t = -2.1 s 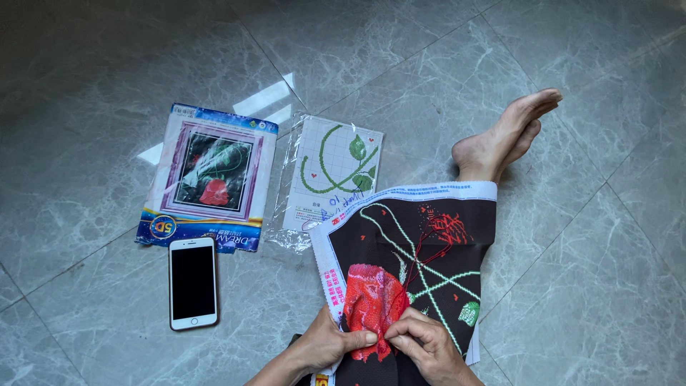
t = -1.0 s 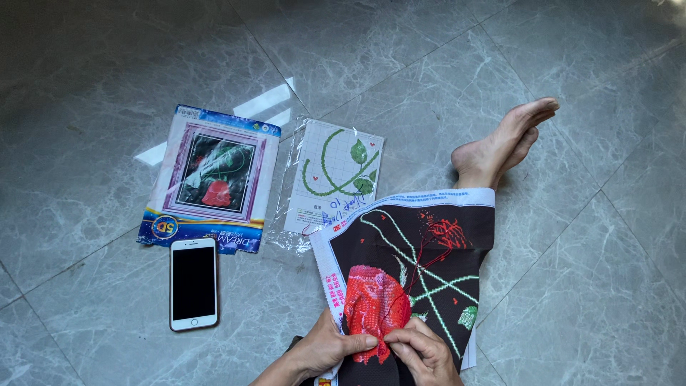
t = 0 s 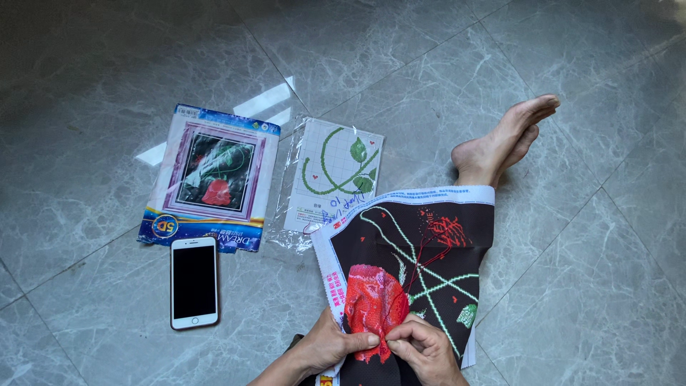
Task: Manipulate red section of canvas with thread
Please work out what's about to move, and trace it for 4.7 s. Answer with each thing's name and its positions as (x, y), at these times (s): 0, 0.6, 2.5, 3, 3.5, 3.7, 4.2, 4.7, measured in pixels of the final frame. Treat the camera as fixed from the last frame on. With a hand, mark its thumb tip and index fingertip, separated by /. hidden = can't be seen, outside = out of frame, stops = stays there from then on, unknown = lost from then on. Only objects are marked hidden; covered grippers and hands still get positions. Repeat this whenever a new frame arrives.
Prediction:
black cross-stitch canvas with red rose: (404, 282) (401, 284) (399, 321) (399, 312) stops
needle with red thread: (386, 336) (389, 339) hidden (439, 332) (396, 338) (421, 338) (469, 300) (381, 334)
left hand: (381, 340)/(380, 313) (378, 342)/(377, 312) (370, 345)/(368, 321) (361, 344)/(360, 323) (362, 347)/(362, 321) (361, 347)/(360, 322) (362, 346)/(360, 321) (363, 354)/(362, 326)
right hand: (389, 341)/(388, 340) (391, 342)/(393, 347) (614, 157)/outside (455, 342)/(456, 317) (396, 342)/(397, 342) (425, 340)/(425, 334) (503, 315)/(476, 303) (390, 357)/(385, 335)

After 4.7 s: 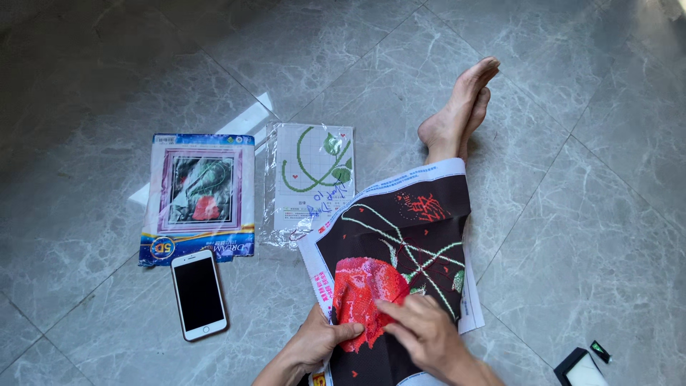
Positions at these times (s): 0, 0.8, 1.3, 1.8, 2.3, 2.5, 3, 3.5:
needle with red thread: (377, 303) (365, 339) (376, 338) (374, 334) (374, 333) (372, 331) (372, 329) (378, 338)
left hand: (365, 327)/(361, 302) (371, 325)/(362, 301) (370, 329)/(366, 304) (369, 329)/(358, 320) (369, 329)/(359, 316) (368, 329)/(360, 305) (363, 325)/(352, 325) (362, 321)/(359, 306)
right hand: (389, 323)/(380, 303) (368, 351)/(368, 336) (382, 345)/(377, 337) (386, 345)/(375, 332) (382, 342)/(374, 331) (381, 342)/(374, 330) (375, 342)/(372, 327) (380, 341)/(381, 334)

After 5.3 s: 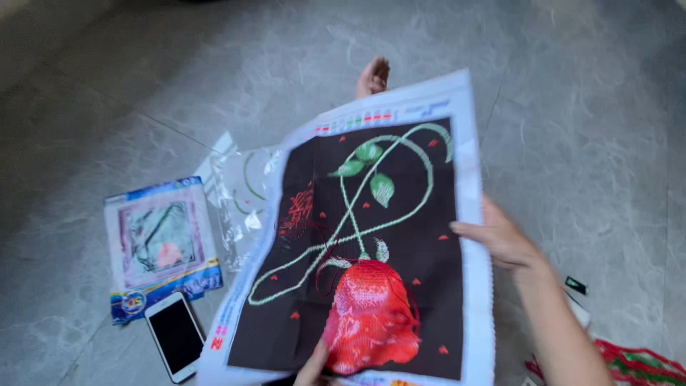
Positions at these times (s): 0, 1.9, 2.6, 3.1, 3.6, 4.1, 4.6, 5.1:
black cross-stitch canvas with red rose: (357, 244) (360, 268) (364, 278) (375, 277) (362, 262) (364, 273) (354, 267) (365, 262)
right hand: (454, 230)/(456, 195) (467, 364)/(482, 324) (452, 361)/(470, 322) (461, 372)/(477, 329) (448, 369)/(448, 329) (451, 359)/(457, 321) (443, 362)/(455, 317) (434, 251)/(436, 232)

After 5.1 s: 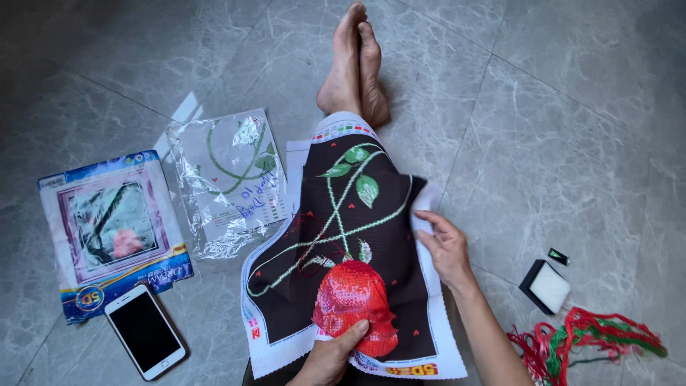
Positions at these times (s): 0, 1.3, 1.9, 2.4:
needle with red thread: hidden (388, 264) (361, 219) (410, 227)
left hand: (365, 321)/(361, 298) (378, 317)/(372, 293) (368, 315)/(368, 298) (367, 303)/(366, 296)
right hand: (418, 233)/(420, 213) (390, 273)/(390, 262) (372, 220)/(365, 229) (418, 242)/(416, 226)

